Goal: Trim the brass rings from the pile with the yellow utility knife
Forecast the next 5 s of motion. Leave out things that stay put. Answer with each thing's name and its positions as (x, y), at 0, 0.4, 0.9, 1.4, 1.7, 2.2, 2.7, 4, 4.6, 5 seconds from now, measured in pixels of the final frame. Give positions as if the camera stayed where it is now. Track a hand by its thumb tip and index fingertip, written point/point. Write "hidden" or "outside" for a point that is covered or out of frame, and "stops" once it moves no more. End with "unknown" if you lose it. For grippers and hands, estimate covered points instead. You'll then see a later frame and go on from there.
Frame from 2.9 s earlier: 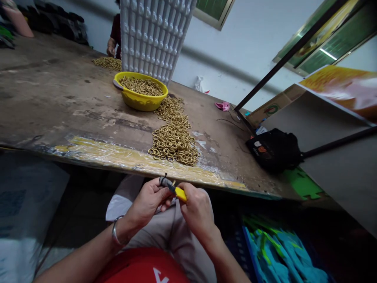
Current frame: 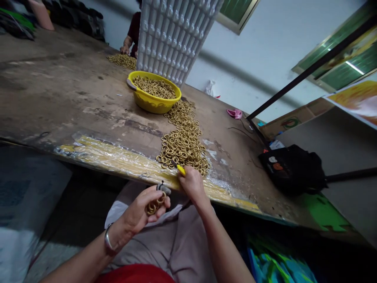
yellow utility knife: (181, 170) (191, 193) (184, 205) (182, 188) (180, 167) (178, 160) (194, 178) (198, 183) (172, 164) (198, 171)
small bunch of brass rings: (154, 207) (160, 212) hidden hidden hidden (151, 203) (153, 205) (163, 210) (146, 206) (149, 193)
brass ring: hidden (174, 191) (177, 199) (172, 192) (164, 193) hidden hidden hidden hidden hidden
brass ring: hidden hidden hidden hidden hidden hidden (175, 183) (178, 207) hidden hidden
left hand: (165, 191)/(167, 196) (174, 195)/(177, 194) (181, 201)/(173, 205) (173, 199)/(167, 204) (167, 196)/(161, 200) (164, 188)/(162, 195) (167, 188)/(167, 189) (179, 212)/(172, 216) (159, 188)/(158, 195) (163, 182)/(160, 186)
right hand: (182, 173)/(182, 177) (179, 189)/(179, 192) (188, 207)/(180, 205) (194, 191)/(189, 190) (184, 171)/(180, 168) (177, 164)/(178, 165) (180, 179)/(181, 186) (200, 187)/(196, 187) (177, 167)/(173, 165) (183, 171)/(183, 174)

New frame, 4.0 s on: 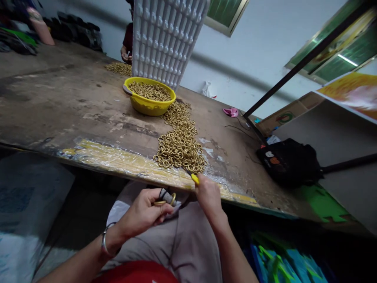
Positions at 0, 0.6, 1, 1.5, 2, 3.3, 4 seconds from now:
yellow utility knife: (194, 178) (169, 162) (192, 166) (193, 186) (196, 191) (185, 191) (195, 200)
small bunch of brass rings: (159, 203) (143, 200) (147, 188) (157, 190) (168, 203) (161, 194) (164, 198)
brass ring: hidden hidden (175, 170) (174, 198) (178, 194) (175, 193) (179, 194)
left hand: (174, 204)/(168, 208) (155, 183)/(155, 190) (159, 177)/(157, 182) (173, 189)/(168, 193) (178, 192)/(178, 199) (177, 204)/(172, 206) (178, 194)/(177, 199)
right hand: (197, 183)/(193, 183) (174, 165)/(170, 163) (178, 167)/(178, 170) (176, 188)/(177, 197) (182, 194)/(180, 198) (199, 191)/(193, 192) (178, 200)/(181, 206)

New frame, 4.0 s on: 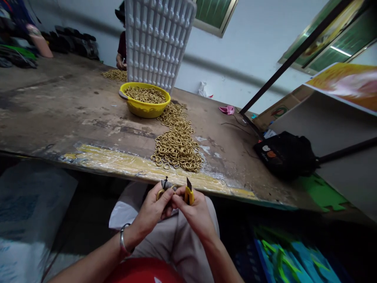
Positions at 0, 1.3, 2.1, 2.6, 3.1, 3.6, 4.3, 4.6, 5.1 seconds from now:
yellow utility knife: (190, 194) (194, 194) (184, 202) (183, 180) (172, 169) (180, 182) (175, 196) (177, 178) (160, 164)
small bunch of brass rings: (161, 194) (167, 201) (159, 197) (155, 200) hidden hidden hidden hidden hidden
brass ring: (174, 189) (180, 201) (174, 195) hidden hidden hidden hidden hidden hidden
brass ring: hidden hidden hidden hidden (164, 171) (162, 188) (166, 190) (157, 193) (141, 194)
left hand: (173, 189)/(173, 195) (178, 204)/(177, 206) (175, 198)/(170, 202) (161, 205)/(161, 201) (155, 180)/(155, 183) (159, 187)/(162, 191) (167, 195)/(165, 199) (157, 197)/(153, 206) (145, 185)/(147, 189)
right hand: (173, 195)/(177, 201) (183, 197)/(189, 200) (185, 198)/(182, 202) (183, 179)/(181, 181) (167, 170)/(169, 176) (166, 182)/(167, 190) (177, 192)/(171, 194) (184, 183)/(178, 183) (166, 168)/(162, 167)

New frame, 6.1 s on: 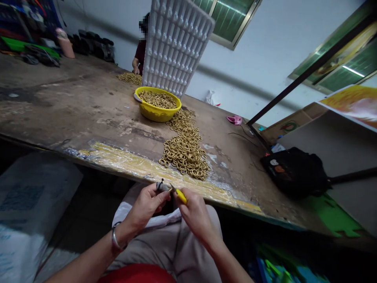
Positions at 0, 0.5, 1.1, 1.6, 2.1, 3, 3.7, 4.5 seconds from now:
yellow utility knife: (181, 196) (182, 187) (168, 166) (175, 184) (183, 199) (164, 166) (178, 171) (199, 193)
brass ring: (170, 190) (169, 191) (140, 198) hidden hidden hidden hidden hidden
brass ring: hidden hidden hidden (166, 191) (172, 191) (154, 186) hidden hidden
brass ring: hidden hidden hidden hidden hidden hidden (162, 176) (180, 193)
left hand: (170, 191)/(167, 197) (168, 194)/(163, 199) (152, 182)/(153, 189) (161, 193)/(166, 191) (173, 195)/(169, 199) (155, 186)/(150, 192) (158, 181)/(159, 181) (182, 195)/(181, 199)
right hand: (178, 196)/(179, 203) (191, 194)/(186, 194) (169, 169)/(169, 172) (164, 182)/(168, 190) (178, 198)/(181, 206) (169, 169)/(165, 166) (164, 172)/(167, 178) (183, 190)/(179, 191)

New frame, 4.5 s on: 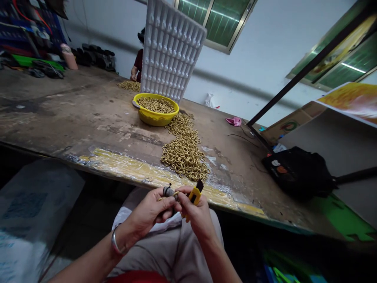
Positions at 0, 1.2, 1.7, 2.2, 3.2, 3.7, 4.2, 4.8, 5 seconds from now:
yellow utility knife: (195, 196) (184, 206) (193, 197) (197, 196) (185, 210) (185, 200) (182, 180) (189, 190) (192, 195)
brass ring: (176, 196) (177, 198) (178, 199) (176, 198) (175, 199) (171, 203) hidden hidden hidden
left hand: (177, 198)/(177, 203) (179, 202)/(176, 203) (176, 202)/(173, 208) (174, 207)/(174, 202) (175, 203)/(171, 209) (172, 213)/(166, 217) (154, 220)/(156, 210) (170, 189)/(172, 194) (172, 195)/(174, 200)
right hand: (179, 193)/(176, 195) (190, 205)/(182, 203) (184, 195)/(184, 207) (182, 194)/(182, 197) (184, 210)/(176, 205) (197, 205)/(188, 201) (185, 182)/(183, 181) (178, 189)/(181, 198) (178, 194)/(182, 203)

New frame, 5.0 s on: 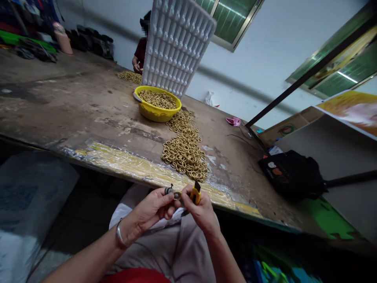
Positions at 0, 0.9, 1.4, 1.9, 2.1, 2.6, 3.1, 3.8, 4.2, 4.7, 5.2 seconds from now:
yellow utility knife: (196, 195) (196, 191) (181, 173) (186, 190) (184, 198) (183, 193) (179, 170) (188, 191) (182, 203) (185, 189) (184, 165)
brass ring: (177, 195) (178, 209) (162, 198) hidden hidden hidden hidden hidden hidden hidden hidden
brass ring: hidden hidden hidden (170, 189) (170, 191) (174, 197) hidden hidden hidden hidden hidden
left hand: (175, 195)/(177, 200) (178, 209)/(169, 217) (165, 191)/(166, 198) (171, 192)/(173, 193) (171, 195)/(170, 199) (175, 206)/(169, 209) (165, 190)/(162, 194) (173, 194)/(176, 194) (178, 197)/(173, 201) (178, 196)/(171, 202) (171, 191)/(168, 193)
right hand: (181, 194)/(185, 203) (199, 193)/(194, 192) (186, 176)/(182, 175) (174, 187)/(174, 193) (174, 196)/(174, 203) (194, 198)/(187, 197) (185, 176)/(179, 171) (176, 187)/(177, 192) (184, 203)/(178, 203) (196, 193)/(190, 192) (184, 166)/(185, 168)

